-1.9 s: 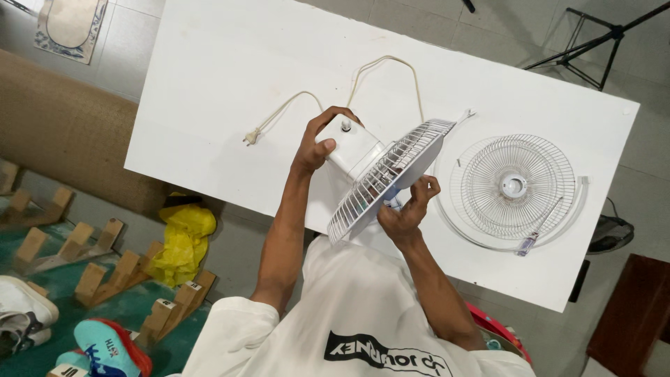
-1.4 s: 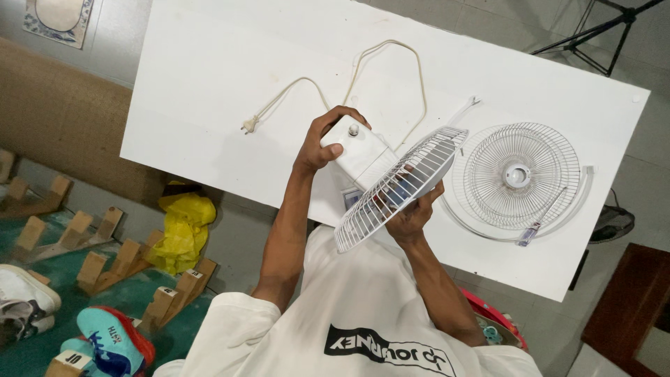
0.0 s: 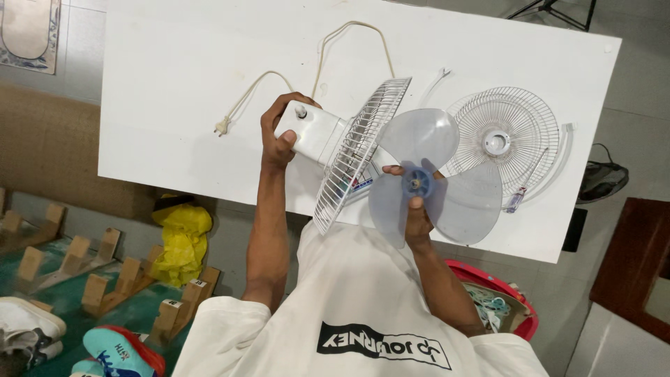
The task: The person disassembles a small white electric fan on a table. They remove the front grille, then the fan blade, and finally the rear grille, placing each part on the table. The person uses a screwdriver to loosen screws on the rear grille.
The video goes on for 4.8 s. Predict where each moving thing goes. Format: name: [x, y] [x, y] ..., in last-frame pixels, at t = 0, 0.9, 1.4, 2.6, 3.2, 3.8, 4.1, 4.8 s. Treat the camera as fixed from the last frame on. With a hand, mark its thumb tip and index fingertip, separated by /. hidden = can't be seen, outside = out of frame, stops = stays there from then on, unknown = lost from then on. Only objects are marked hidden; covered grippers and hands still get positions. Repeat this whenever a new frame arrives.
white fan body with rear grille: [343, 149] [333, 144] [327, 147] [351, 163] stops
translucent blue fan blade: [417, 181] [419, 180] [417, 180] [428, 188] [435, 193] [443, 204] [445, 207] [459, 214]
left hand: [293, 133]/[308, 102] [282, 131]/[291, 101] [274, 133]/[283, 104] [436, 234]/[430, 209] [433, 208]/[429, 197] [439, 217]/[434, 200] [442, 219]/[437, 204] [452, 230]/[447, 218]
right hand: [412, 198]/[424, 164] [425, 196]/[419, 158] [430, 194]/[412, 156] [447, 199]/[420, 170] [431, 219]/[432, 186] [438, 228]/[443, 190] [434, 224]/[447, 192] [462, 239]/[463, 187]

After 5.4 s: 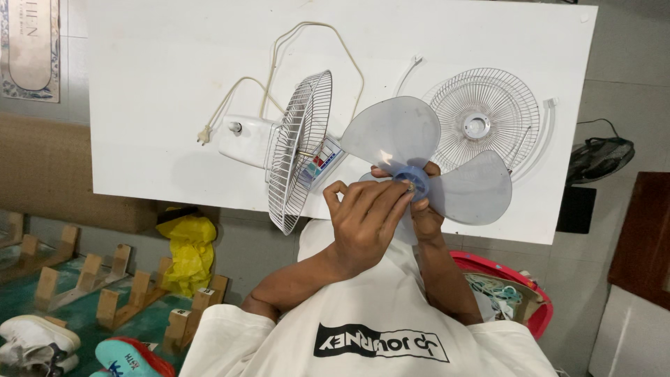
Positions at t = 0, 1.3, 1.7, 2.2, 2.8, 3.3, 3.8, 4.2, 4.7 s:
translucent blue fan blade: [412, 183] [405, 162] [400, 165] [389, 167] [386, 162] [395, 129] [401, 79] [382, 64] [381, 67]
left hand: [407, 198]/[404, 186] [397, 171]/[395, 164] [390, 173]/[388, 164] [369, 178]/[380, 163] [374, 174]/[377, 158] [364, 168]/[362, 165] [349, 165]/[352, 177] [351, 169]/[351, 172] [324, 158]/[329, 149]
right hand: [421, 202]/[410, 163] [404, 176]/[410, 151] [394, 176]/[403, 152] [382, 186]/[395, 152] [374, 183]/[389, 149] [390, 148]/[401, 116] [397, 94]/[409, 68] [378, 76]/[386, 55] [378, 79]/[386, 58]

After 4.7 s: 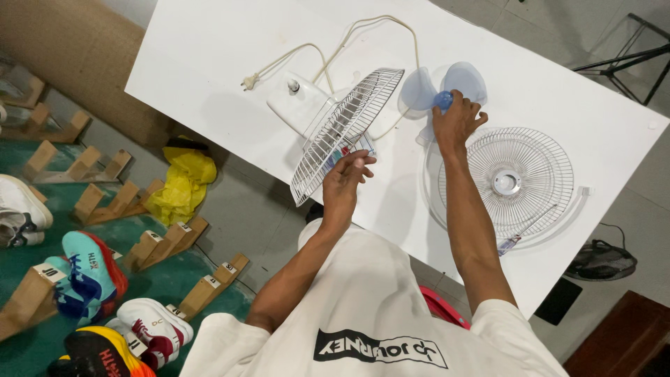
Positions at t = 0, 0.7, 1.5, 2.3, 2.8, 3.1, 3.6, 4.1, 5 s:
white fan body with rear grille: [335, 130] [335, 130] [335, 130] [335, 130] [335, 130] [335, 130] [340, 130] [340, 132] [350, 140]
left hand: [361, 162]/[368, 156] [354, 146]/[361, 147] [345, 153]/[360, 165] [360, 176]/[362, 178] [367, 241]/[365, 220] [317, 208]/[277, 165] [324, 190]/[316, 139] [317, 187]/[314, 144] [281, 174]/[303, 137]
right hand: [435, 110]/[452, 94] [431, 115]/[453, 95] [364, 146]/[367, 135] [360, 151]/[364, 147] [395, 131]/[385, 139] [382, 118]/[381, 104] [370, 127]/[362, 115] [378, 122]/[364, 122] [416, 141]/[396, 143]

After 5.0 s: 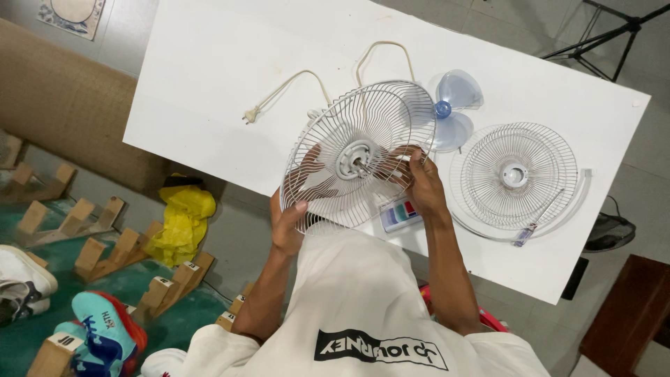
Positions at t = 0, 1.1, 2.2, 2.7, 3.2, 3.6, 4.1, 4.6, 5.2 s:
white fan body with rear grille: [362, 162] [364, 158] [340, 140] [336, 142] [335, 144] [345, 145] [353, 152] [354, 155] [351, 149]
left hand: [301, 205]/[312, 165] [293, 165]/[319, 147] [282, 149]/[306, 136] [282, 152]/[304, 138] [284, 156]/[303, 145] [289, 157]/[307, 146] [294, 159]/[314, 148] [292, 158]/[312, 148] [290, 154]/[310, 146]
right hand: [416, 150]/[396, 154] [421, 153]/[402, 163] [384, 126]/[374, 145] [375, 127]/[368, 143] [371, 130]/[375, 136] [347, 136]/[337, 131] [312, 286]/[341, 279] [380, 269]/[445, 296] [436, 161]/[417, 146]

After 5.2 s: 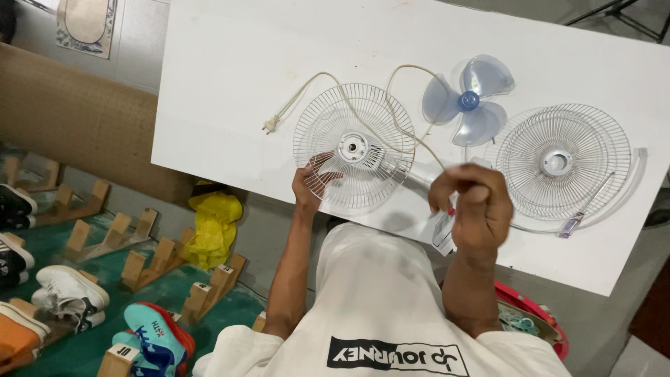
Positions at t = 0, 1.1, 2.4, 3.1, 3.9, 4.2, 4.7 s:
screwdriver with clear purple handle: [583, 210] [583, 210] [583, 210] [583, 217] [608, 254] [593, 226] [408, 169]
left hand: [308, 165]/[328, 154] [298, 153]/[313, 143] [307, 149]/[320, 140] [303, 146]/[315, 137] stops
right hand: [479, 192]/[454, 173] [397, 161]/[413, 150] [580, 244]/[593, 247] [575, 237]/[583, 240] [625, 264]/[625, 268] [619, 247]/[614, 250] [419, 167]/[429, 168]

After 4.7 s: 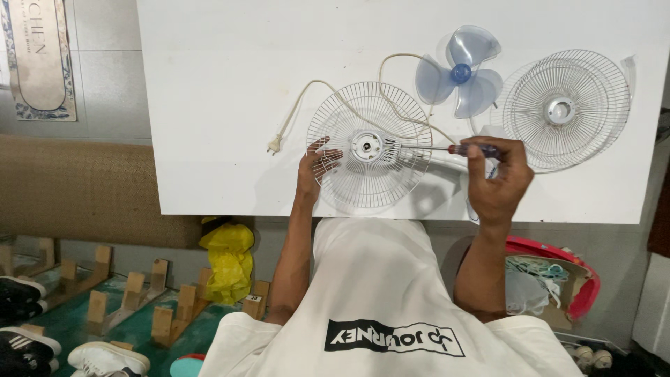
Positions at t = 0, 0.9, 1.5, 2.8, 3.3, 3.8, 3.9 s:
screwdriver with clear purple handle: [450, 150] [407, 141] [395, 147] [371, 147] [369, 141] [372, 148] [377, 154]
left hand: [318, 152]/[326, 140] [325, 152]/[331, 138] [324, 148]/[333, 139] [308, 139]/[328, 140] stops
right hand: [471, 145]/[481, 143] [400, 137]/[411, 133] [384, 148]/[394, 136] [369, 150]/[394, 154] [361, 135]/[365, 144] [366, 146]/[385, 162] [363, 156]/[389, 161]

